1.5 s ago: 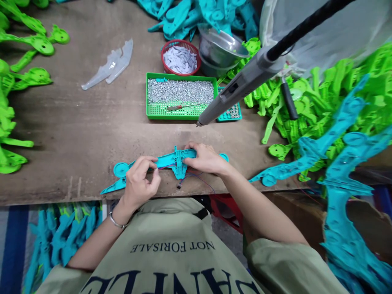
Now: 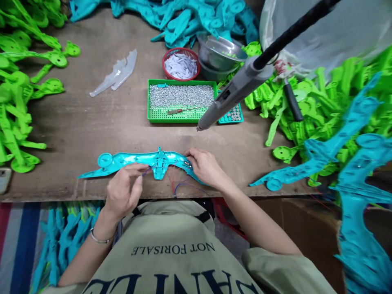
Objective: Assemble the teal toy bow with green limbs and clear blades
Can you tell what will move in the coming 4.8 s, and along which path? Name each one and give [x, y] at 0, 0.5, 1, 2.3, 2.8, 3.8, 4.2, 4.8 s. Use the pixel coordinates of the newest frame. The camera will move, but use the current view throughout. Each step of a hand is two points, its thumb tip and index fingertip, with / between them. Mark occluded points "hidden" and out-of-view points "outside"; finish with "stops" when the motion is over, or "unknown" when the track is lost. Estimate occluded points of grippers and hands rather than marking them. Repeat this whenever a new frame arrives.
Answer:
teal toy bow body: [160, 163] [166, 164] [166, 164] [174, 160] [183, 160] [186, 161] stops
thin red and blue wire: [149, 169] [135, 162] [134, 162] [100, 154] [105, 155] [125, 154] [129, 154] [133, 152]
left hand: [136, 176]/[138, 176] [123, 164]/[123, 165] [122, 163]/[121, 164] [89, 156]/[82, 159] [95, 155]/[94, 158] [109, 160]/[111, 159] [116, 158]/[125, 161] [122, 160]/[125, 163]
right hand: [189, 157]/[183, 159] [193, 160]/[196, 163] [181, 161]/[181, 166] [189, 159]/[190, 163] [197, 154]/[195, 158] [167, 160]/[165, 153] [124, 158]/[122, 156] [150, 150]/[142, 147]

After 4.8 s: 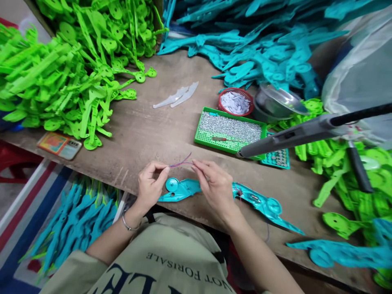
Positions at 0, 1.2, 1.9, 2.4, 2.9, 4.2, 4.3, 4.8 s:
green bow limb: hidden hidden hidden [79, 117] [147, 151] [161, 175] [161, 175] [164, 172]
thin red and blue wire: [179, 164] [180, 168] [175, 166] [188, 170] [187, 170] [194, 171] stops
left hand: [167, 167]/[167, 171] [166, 176]/[167, 180] [172, 169]/[172, 164] [88, 114]/[84, 107] [149, 153]/[151, 145] [156, 169]/[167, 174] [157, 169]/[166, 174] [162, 173]/[176, 170]
right hand: [195, 167]/[188, 162] [194, 167]/[189, 168] [179, 164]/[177, 166] [187, 170]/[185, 171] [187, 170]/[185, 170] [194, 171]/[190, 171] stops

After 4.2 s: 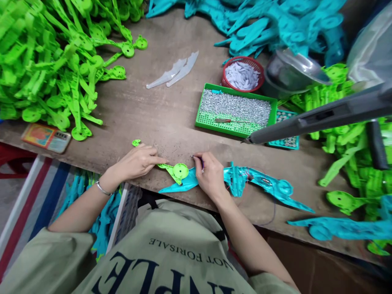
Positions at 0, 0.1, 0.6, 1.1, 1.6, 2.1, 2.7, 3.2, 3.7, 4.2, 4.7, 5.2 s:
green bow limb: [160, 164] [160, 164] [163, 161] [171, 159] [172, 159] [172, 159] [171, 157] [171, 156] [170, 157] stops
thin red and blue wire: [195, 158] [195, 157] [198, 157] [197, 158] [183, 162] [180, 158] [180, 151] [179, 157] [179, 158] [176, 161] stops
left hand: [155, 158]/[166, 162] [156, 158]/[166, 162] [161, 162]/[176, 157] [183, 183]/[179, 154] [179, 168]/[177, 169] [173, 167]/[173, 164] [168, 163]/[164, 154] [169, 163]/[163, 153] [172, 159]/[165, 151] [174, 157]/[167, 156] [178, 165]/[167, 157] [178, 165]/[168, 157]
right hand: [196, 157]/[191, 157] [196, 157]/[191, 157] [199, 157]/[194, 157] [196, 157]/[194, 159] [181, 162]/[179, 167] [176, 159]/[177, 163] [175, 158]/[178, 161] [177, 160]/[177, 163] [175, 161]/[177, 164] [174, 161]/[176, 165] [175, 161]/[177, 165] [183, 165]/[175, 163]

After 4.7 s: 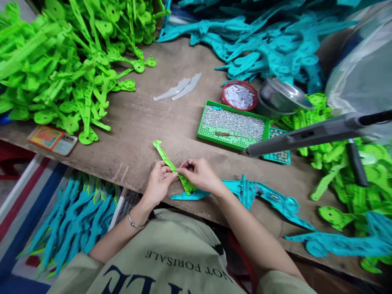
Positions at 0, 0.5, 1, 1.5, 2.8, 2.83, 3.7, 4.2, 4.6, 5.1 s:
thin red and blue wire: [178, 170] [177, 168] [175, 169] [164, 175] [164, 165] [164, 165] [162, 161] stops
left hand: [180, 173]/[169, 165] [180, 173]/[170, 165] [180, 172]/[171, 165] [180, 173]/[172, 164] [170, 170]/[165, 161] [170, 170]/[164, 161] [174, 168]/[166, 161] stops
right hand: [177, 169]/[178, 173] [184, 173]/[177, 171] [184, 181]/[174, 170] [179, 189]/[174, 174] [166, 164]/[164, 167] [166, 164]/[164, 167] [165, 162]/[154, 158] [165, 158]/[159, 162] stops

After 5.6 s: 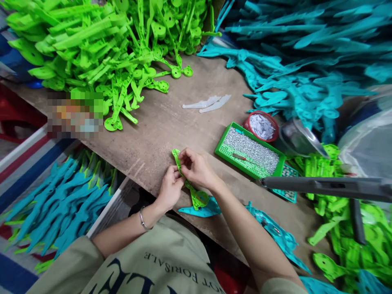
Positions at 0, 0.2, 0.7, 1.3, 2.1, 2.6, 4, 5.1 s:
thin red and blue wire: [180, 165] [180, 165] [180, 163] [181, 165] [184, 178] [190, 184] [197, 189] [195, 187]
left hand: [188, 175]/[182, 169] [188, 175]/[182, 169] [189, 176]/[182, 169] [189, 176]/[182, 170] [190, 175]/[180, 170] [194, 182]/[181, 169] [194, 186]/[181, 169] [195, 191]/[191, 169]
right hand: [184, 167]/[179, 162] [186, 168]/[179, 162] [184, 165]/[177, 158] [183, 165]/[176, 157] [209, 175]/[200, 166] [196, 198]/[192, 192] [203, 193]/[199, 194] [207, 197]/[203, 199]

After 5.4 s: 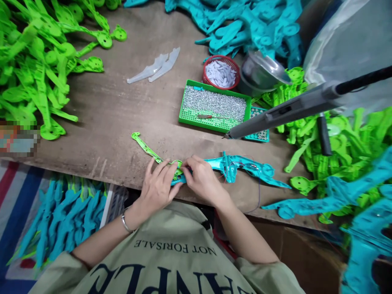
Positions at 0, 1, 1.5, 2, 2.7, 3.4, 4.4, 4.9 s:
green bow limb: [156, 158] [157, 157] [157, 157] [157, 158] [157, 155] [160, 151] stops
clear plastic blade: [149, 71] [149, 71] [149, 71] [149, 71] [149, 71] [149, 71] [145, 71] [121, 76]
left hand: [180, 182]/[181, 163] [178, 180]/[188, 165] [177, 182]/[189, 167] [176, 181]/[189, 167] [177, 179]/[190, 164] [176, 172]/[186, 159] [130, 91]/[135, 85] [95, 85]/[103, 80]
right hand: [184, 166]/[181, 169] [198, 165]/[190, 167] [199, 165]/[194, 168] [213, 164]/[205, 166] [215, 163]/[207, 164] [218, 160]/[211, 162] [208, 150]/[201, 152] [184, 178]/[177, 177]

